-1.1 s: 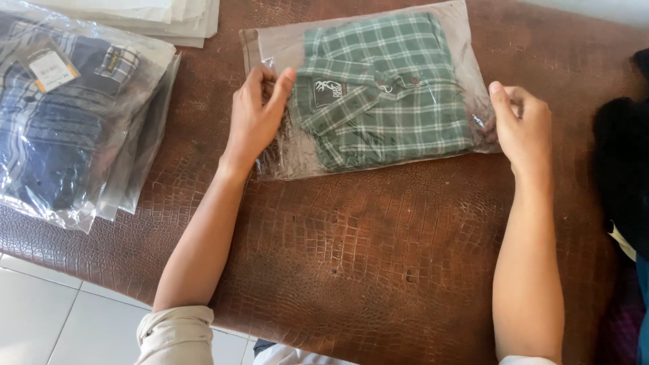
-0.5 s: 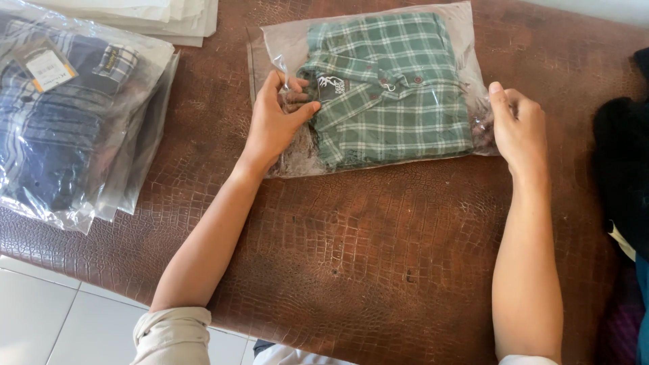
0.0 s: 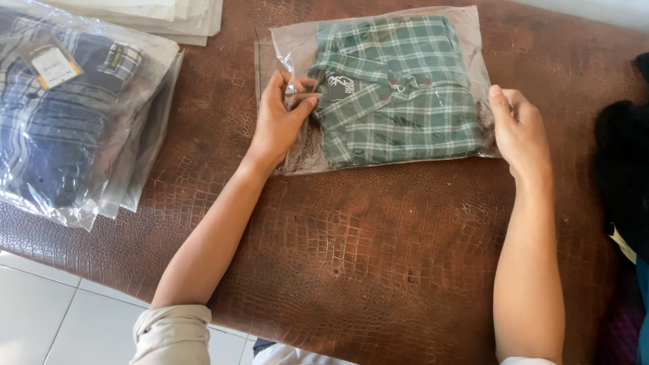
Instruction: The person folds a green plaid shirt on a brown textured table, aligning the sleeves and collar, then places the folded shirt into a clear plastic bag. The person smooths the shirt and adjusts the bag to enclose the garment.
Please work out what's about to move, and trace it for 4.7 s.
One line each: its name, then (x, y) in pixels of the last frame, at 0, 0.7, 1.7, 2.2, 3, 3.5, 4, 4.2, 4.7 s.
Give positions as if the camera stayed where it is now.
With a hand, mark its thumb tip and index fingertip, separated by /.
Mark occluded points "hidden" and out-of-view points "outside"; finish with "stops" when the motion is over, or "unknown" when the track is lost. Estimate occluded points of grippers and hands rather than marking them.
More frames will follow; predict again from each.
green plaid shirt in clear plastic bag: (384, 91) (378, 92) (378, 92) (379, 87) (396, 112) (394, 109) (394, 110) (396, 113) (399, 110)
left hand: (312, 99)/(298, 93) (307, 94)/(289, 81) (312, 98)/(302, 86) (292, 92)/(277, 59) (357, 125)/(336, 80) (310, 93)/(295, 67) (289, 94)/(274, 82) (282, 86)/(289, 74) (296, 107)/(303, 94)
right hand: (496, 88)/(490, 111) (473, 102)/(481, 106) (459, 101)/(473, 74) (430, 116)/(436, 84) (418, 123)/(430, 85) (458, 106)/(467, 78) (506, 94)/(541, 69) (504, 96)/(547, 69) (501, 96)/(544, 67)

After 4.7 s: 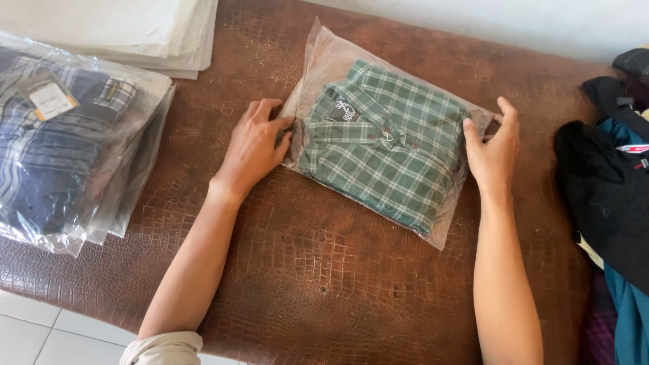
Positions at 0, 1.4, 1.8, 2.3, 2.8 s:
green plaid shirt in clear plastic bag: (379, 137) (379, 139) (370, 139) (377, 123) (377, 121)
left hand: (286, 135)/(291, 124) (291, 135)/(288, 124) (277, 117)/(269, 98) (294, 112)/(264, 101) (303, 118)/(323, 111)
right hand: (468, 124)/(501, 99) (461, 117)/(456, 110) (426, 136)/(426, 130) (437, 131)/(431, 127) (439, 129)/(423, 127)

